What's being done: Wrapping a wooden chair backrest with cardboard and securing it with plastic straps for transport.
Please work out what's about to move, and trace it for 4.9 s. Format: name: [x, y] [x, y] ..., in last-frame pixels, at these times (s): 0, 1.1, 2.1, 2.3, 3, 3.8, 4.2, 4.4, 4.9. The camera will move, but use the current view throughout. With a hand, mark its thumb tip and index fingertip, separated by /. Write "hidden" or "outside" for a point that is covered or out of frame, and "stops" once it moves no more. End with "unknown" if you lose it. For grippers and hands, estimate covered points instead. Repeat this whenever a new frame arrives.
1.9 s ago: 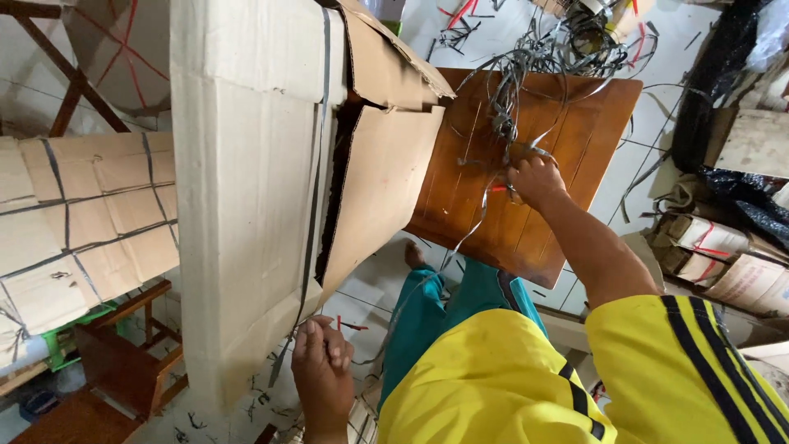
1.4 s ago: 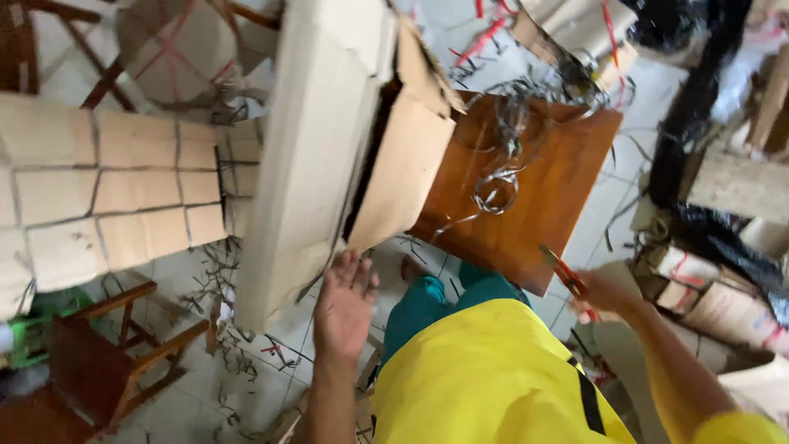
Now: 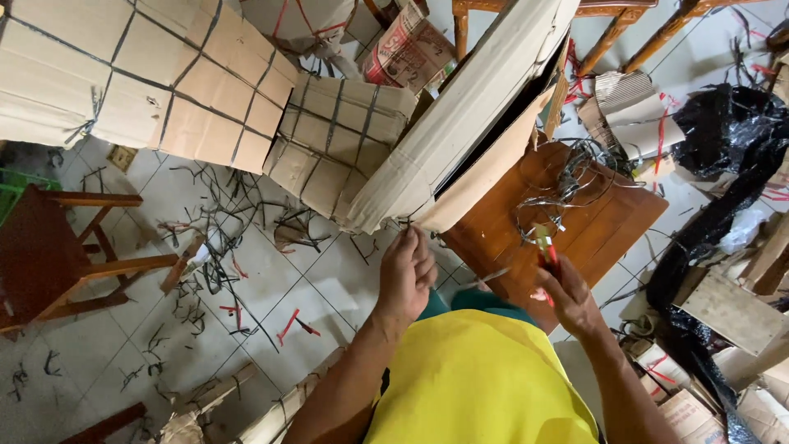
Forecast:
red utility knife: [546, 253] [452, 248] [520, 353] [523, 338] [649, 365] [678, 358] [678, 358] [669, 346] [621, 326]
left hand: [408, 229]/[416, 238] [418, 267]/[428, 277] [394, 258]/[408, 269] [391, 276]/[390, 271] [470, 190]/[443, 145] [468, 130]/[431, 114] [417, 91]/[389, 105] [394, 91]/[376, 97] [344, 132]/[337, 120]
right hand: [540, 278]/[533, 273] [459, 266]/[459, 258] [506, 344]/[507, 345] [510, 328]/[511, 335] [609, 351]/[615, 357] [641, 343]/[643, 344] [644, 345]/[646, 349] [637, 336]/[638, 339] [594, 315]/[597, 321]

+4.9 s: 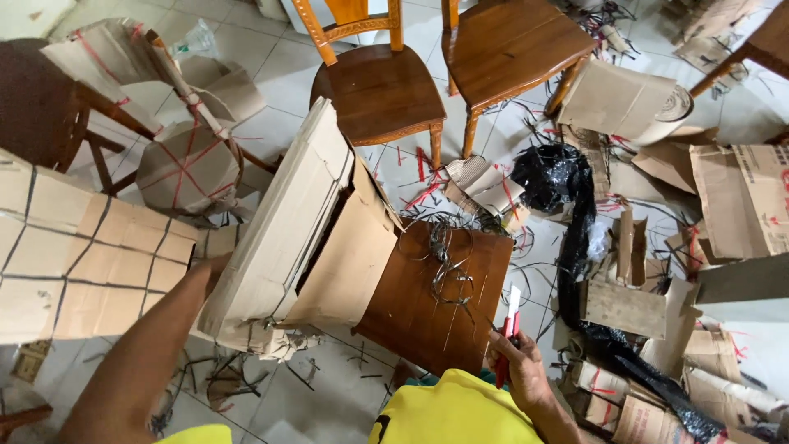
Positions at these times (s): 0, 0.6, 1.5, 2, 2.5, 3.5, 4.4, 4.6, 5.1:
red utility knife: [508, 335] [493, 326] [507, 279] [531, 274] [504, 297] [492, 286] stops
long gray plastic strap: [451, 284] [451, 284] [479, 268] [496, 262] [472, 276] [479, 257] [436, 272] [454, 266] [520, 257]
tangled bundle of gray plastic straps: [440, 237] [440, 237] [440, 237] [440, 237] [440, 237] [440, 237] [510, 221] [535, 218] [540, 230]
left hand: [240, 251]/[237, 244] [227, 298]/[215, 288] [479, 335]/[490, 340] [462, 339]/[478, 343] [437, 352]/[453, 361] [425, 298]/[448, 309] [291, 353]/[312, 340] [289, 370]/[308, 353] [283, 397]/[297, 376]
right hand: [494, 337]/[500, 341] [479, 328]/[483, 335] [506, 292]/[494, 290] [528, 273]/[533, 283] [502, 290]/[512, 299] [459, 308]/[432, 306] [541, 224]/[536, 222] [581, 191]/[576, 192] [684, 143]/[682, 151]

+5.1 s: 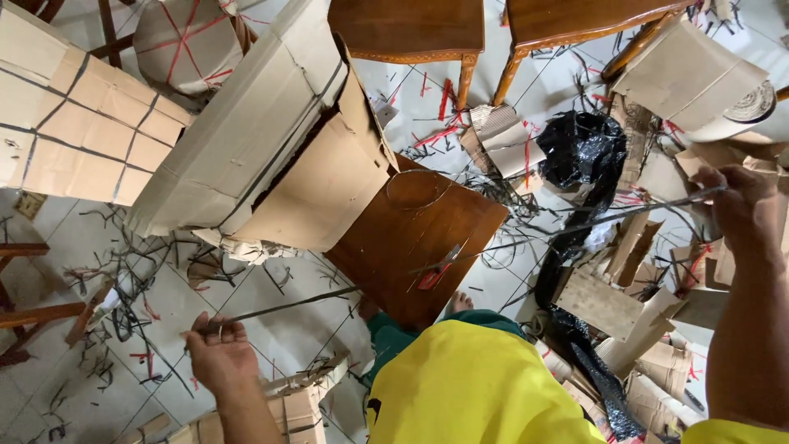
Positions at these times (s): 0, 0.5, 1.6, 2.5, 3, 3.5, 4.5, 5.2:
long gray plastic strap: [462, 257] [455, 243] [465, 248] [466, 254] [414, 259] [348, 138] [393, 182] [343, 119]
left hand: [187, 331]/[204, 316] [245, 301]/[263, 290] [344, 279]/[362, 276] [391, 270]/[409, 269] [340, 264]/[352, 256] [311, 181]/[295, 164] [336, 171]/[351, 146] [251, 102]/[261, 126]
right hand: [703, 172]/[698, 180] [665, 211]/[660, 215] [583, 194]/[579, 204] [442, 291]/[427, 252] [424, 219]/[417, 224] [377, 122]/[400, 116] [359, 182]/[367, 177] [427, 139]/[420, 156]

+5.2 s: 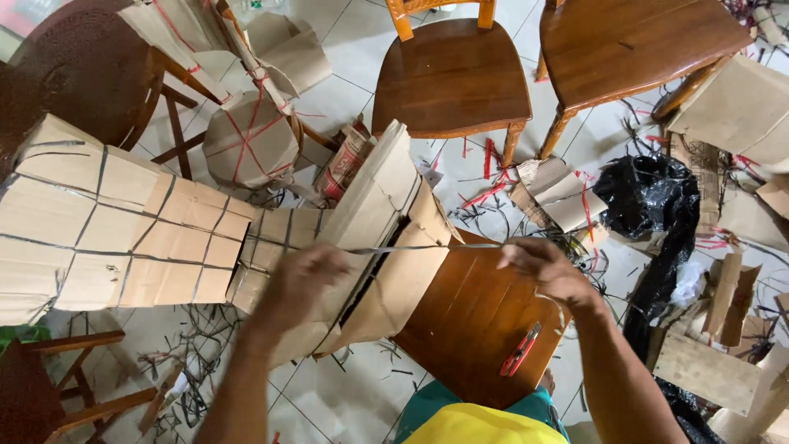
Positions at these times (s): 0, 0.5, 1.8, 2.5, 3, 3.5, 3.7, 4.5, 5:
long gray plastic strap: [425, 247] [372, 293] [388, 64] [399, 277] [388, 387] [398, 382] [399, 383] [346, 365] [356, 290]
left hand: [342, 256]/[348, 270] [166, 307]/[177, 306] [243, 134]/[249, 138] [317, 331]/[320, 321] [321, 364]/[324, 359] [324, 357]/[328, 346] [320, 371]/[327, 360] [308, 360]/[311, 356] [316, 363]/[318, 363]
right hand: [508, 250]/[500, 266] [557, 296]/[553, 308] [553, 157]/[545, 167] [377, 342]/[372, 338] [322, 376]/[323, 370] [315, 387]/[319, 393] [309, 401]/[313, 405] [344, 302]/[346, 297] [388, 233]/[379, 243]

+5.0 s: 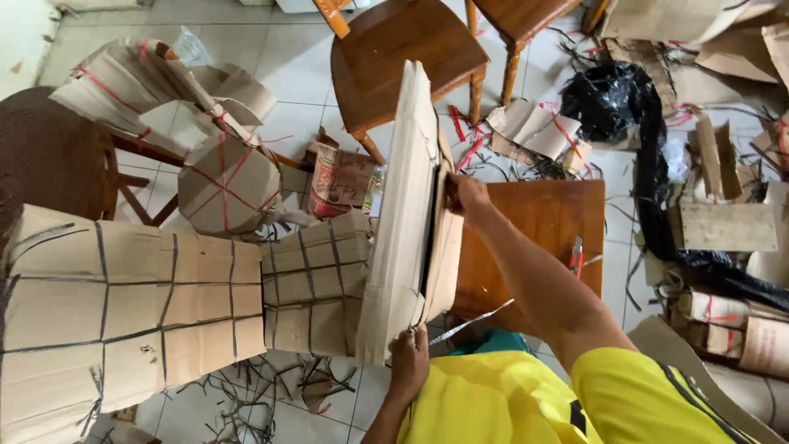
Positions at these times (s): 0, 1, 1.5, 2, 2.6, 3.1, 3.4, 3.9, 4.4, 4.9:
long gray plastic strap: [441, 247] [452, 238] [449, 262] [500, 344] [486, 345] [475, 345] [472, 352] [477, 368] [469, 342] [490, 353]
left hand: [425, 335]/[425, 337] [422, 337]/[424, 339] [420, 356]/[425, 366] [433, 351]/[437, 362] [439, 363]/[444, 377] [412, 360]/[408, 376] [412, 373]/[409, 391] [393, 424]/[392, 441] [425, 346]/[432, 331] [422, 349]/[430, 352]
right hand: [455, 178]/[452, 190] [470, 130]/[469, 144] [451, 270]/[446, 286] [438, 351]/[438, 351] [427, 343]/[431, 342] [432, 353]/[427, 355] [438, 361]/[432, 367] [424, 340]/[417, 350] [424, 343]/[423, 358] [439, 356]/[443, 363]

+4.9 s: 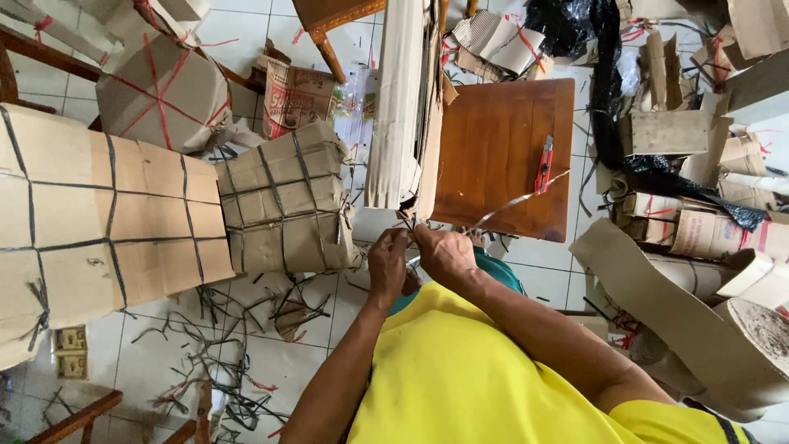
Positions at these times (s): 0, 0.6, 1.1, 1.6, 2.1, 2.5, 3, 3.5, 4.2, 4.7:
long gray plastic strap: [471, 228] [475, 232] [477, 232] [475, 230] [474, 229] [467, 229] [435, 230] [461, 199] [447, 208] [448, 208]
left hand: [405, 229]/[413, 234] [412, 231]/[415, 240] [403, 239]/[402, 234] [413, 238]/[419, 239] [414, 243]/[423, 234] [409, 238]/[415, 244] [373, 231]/[373, 240] [364, 200]/[369, 199] [386, 197]/[383, 194] [395, 209]/[385, 201]
right hand: [421, 241]/[425, 247] [426, 232]/[426, 240] [428, 235]/[416, 221] [412, 236]/[421, 226] [428, 247]/[422, 254] [435, 251]/[431, 251] [449, 210]/[448, 206] [454, 207]/[450, 202] [432, 221]/[430, 216] [454, 211]/[446, 206]

